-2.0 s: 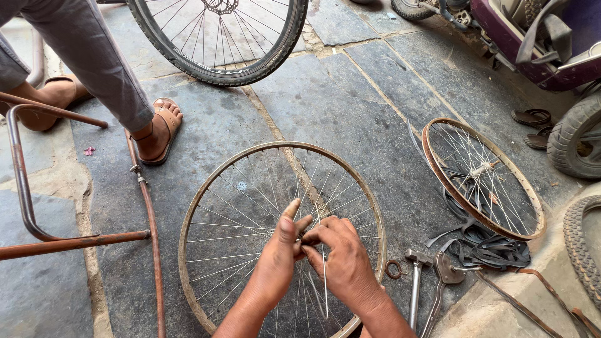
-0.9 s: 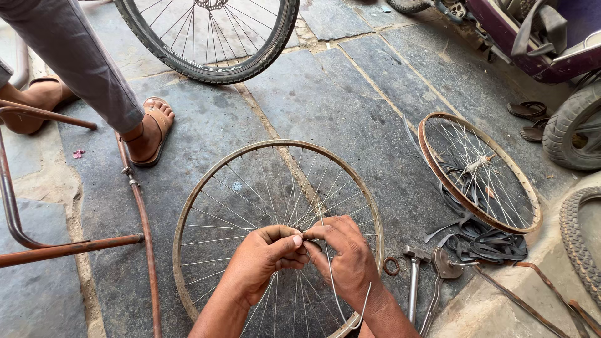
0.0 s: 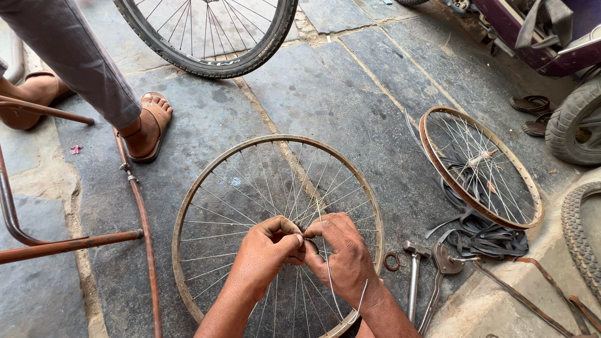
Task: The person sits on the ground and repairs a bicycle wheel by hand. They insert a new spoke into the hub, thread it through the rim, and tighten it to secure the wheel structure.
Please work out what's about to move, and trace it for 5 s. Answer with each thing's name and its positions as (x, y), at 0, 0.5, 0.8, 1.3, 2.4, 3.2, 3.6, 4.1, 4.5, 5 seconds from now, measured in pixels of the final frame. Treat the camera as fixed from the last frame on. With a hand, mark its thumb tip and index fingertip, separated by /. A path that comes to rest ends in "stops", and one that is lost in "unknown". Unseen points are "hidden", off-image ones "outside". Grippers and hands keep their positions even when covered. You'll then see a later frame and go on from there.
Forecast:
bent wire spoke: (333, 291) (334, 289) (334, 289) (333, 290) (329, 293) (328, 295) (366, 233) (356, 227) (354, 227) (345, 229)
left hand: (298, 239)/(300, 238) (296, 243)/(296, 242) (295, 245)/(296, 243) (298, 246)/(297, 244) (294, 237)/(297, 241) (279, 259)/(280, 257) (272, 253)/(275, 254) (272, 251)/(273, 252) (269, 250)/(271, 248) (275, 237)/(273, 235)
right hand: (304, 247)/(308, 237) (301, 249)/(304, 241) (303, 251)/(306, 242) (304, 249)/(306, 241) (297, 249)/(303, 237) (300, 255)/(296, 248) (340, 230)/(330, 226) (329, 233)/(321, 229) (325, 233)/(318, 230) (316, 234)/(311, 231)

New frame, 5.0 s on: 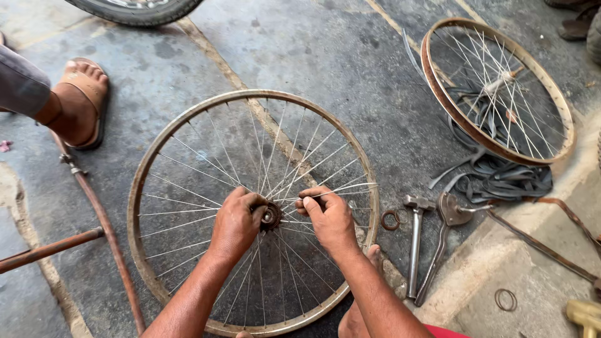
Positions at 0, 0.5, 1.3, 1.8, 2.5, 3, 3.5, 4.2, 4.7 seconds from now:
bent wire spoke: (338, 190) (332, 192) (321, 195) (323, 195) (320, 196) (312, 192) (312, 191) (316, 196) (323, 196)
left hand: (264, 207)/(263, 205) (269, 209)/(268, 208) (263, 211)/(261, 209) (266, 210)/(264, 208) (260, 218)/(262, 211) (260, 217)/(262, 210) (250, 208)/(251, 206) (260, 214)/(262, 208) (256, 213)/(261, 209)
right hand: (307, 200)/(302, 196) (303, 202)/(297, 199) (290, 205)/(285, 202) (292, 205)/(287, 202) (289, 204)/(283, 200) (285, 204)/(280, 203) (285, 203)/(280, 203) (285, 206)/(281, 206) (293, 202)/(288, 202)

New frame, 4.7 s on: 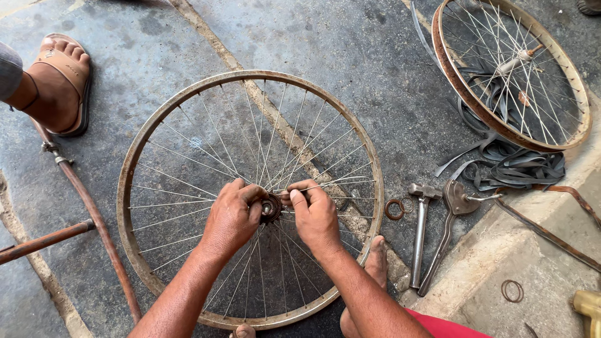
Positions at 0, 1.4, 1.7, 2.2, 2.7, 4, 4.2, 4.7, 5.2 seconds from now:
bent wire spoke: (325, 184) (307, 183) (308, 182) (311, 184) (307, 184) (329, 186) (325, 187) (332, 186) (325, 188)
left hand: (256, 202)/(260, 198) (255, 202)/(257, 199) (239, 192)/(246, 194) (261, 199)/(263, 195) (260, 202)/(264, 196) (265, 224)/(258, 180) (267, 228)/(263, 181) (272, 228)/(259, 186) (274, 227)/(259, 188)
right hand: (294, 191)/(289, 190) (276, 193)/(277, 196) (277, 193)/(278, 196) (280, 193)/(281, 195) (280, 194)/(280, 196) (291, 193)/(288, 194) stops

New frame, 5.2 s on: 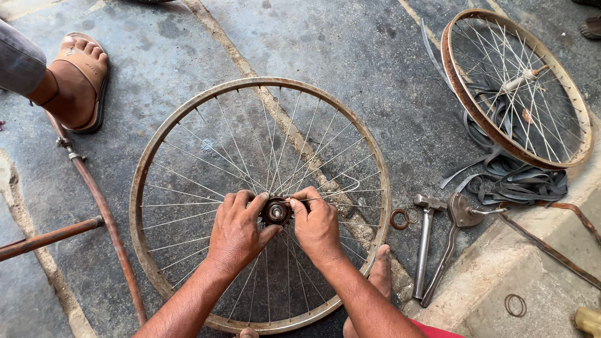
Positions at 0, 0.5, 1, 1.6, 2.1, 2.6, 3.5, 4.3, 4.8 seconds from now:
bent wire spoke: (331, 195) (315, 210) (319, 212) (316, 211) (323, 206) (327, 195) (336, 193) (345, 197) (348, 195)
right hand: (295, 199)/(293, 200) (289, 203)/(289, 204) (292, 206)/(290, 203) (289, 206)/(289, 203) (295, 205)/(292, 204) (296, 201)/(293, 205) (300, 192)/(298, 191) (313, 190)/(309, 191) (316, 191)/(313, 192)

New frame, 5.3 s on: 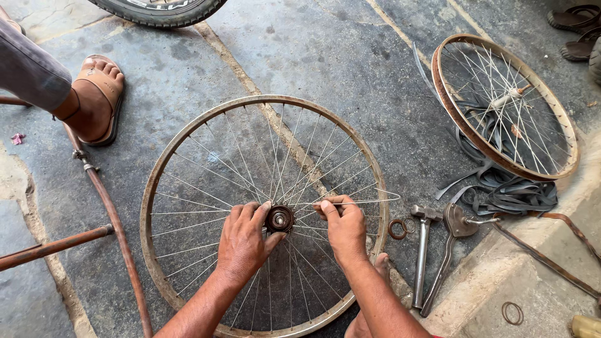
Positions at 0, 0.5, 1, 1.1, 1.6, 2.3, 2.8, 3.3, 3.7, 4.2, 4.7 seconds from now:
bent wire spoke: (355, 202) (349, 204) (349, 205) (349, 205) (352, 203) (351, 194) (349, 192) (347, 196) (336, 208) (333, 219) (329, 227)
left hand: (282, 239)/(266, 201) (283, 239)/(269, 202) (286, 237)/(265, 206) (287, 237)/(266, 206) (279, 247)/(267, 202) (263, 240)/(244, 206) (287, 260)/(264, 245) (270, 249)/(243, 218) (272, 243)/(256, 198) (279, 243)/(265, 202) (282, 241)/(268, 202)
right hand: (325, 200)/(323, 199) (320, 204)/(318, 204) (321, 206)/(319, 207) (321, 207)/(318, 207) (322, 205)/(319, 205) (322, 197)/(319, 197) (319, 193)/(317, 193) (315, 196)/(315, 195) (300, 207)/(301, 208) (299, 212)/(298, 211) (297, 211)/(297, 210)

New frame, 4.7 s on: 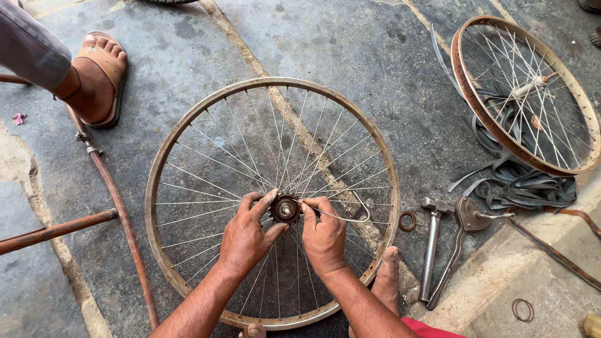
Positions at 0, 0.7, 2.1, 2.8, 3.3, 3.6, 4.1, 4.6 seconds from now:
bent wire spoke: (336, 217) (341, 208) (344, 216) (338, 229) (340, 222) (340, 220) (341, 201) (341, 207)
right hand: (303, 200)/(304, 198) (306, 198)/(303, 199) (304, 194)/(300, 192) (299, 201)/(299, 198) (300, 197)/(299, 192) (299, 195)/(297, 190) (298, 186)/(297, 184) (296, 189)/(298, 187)

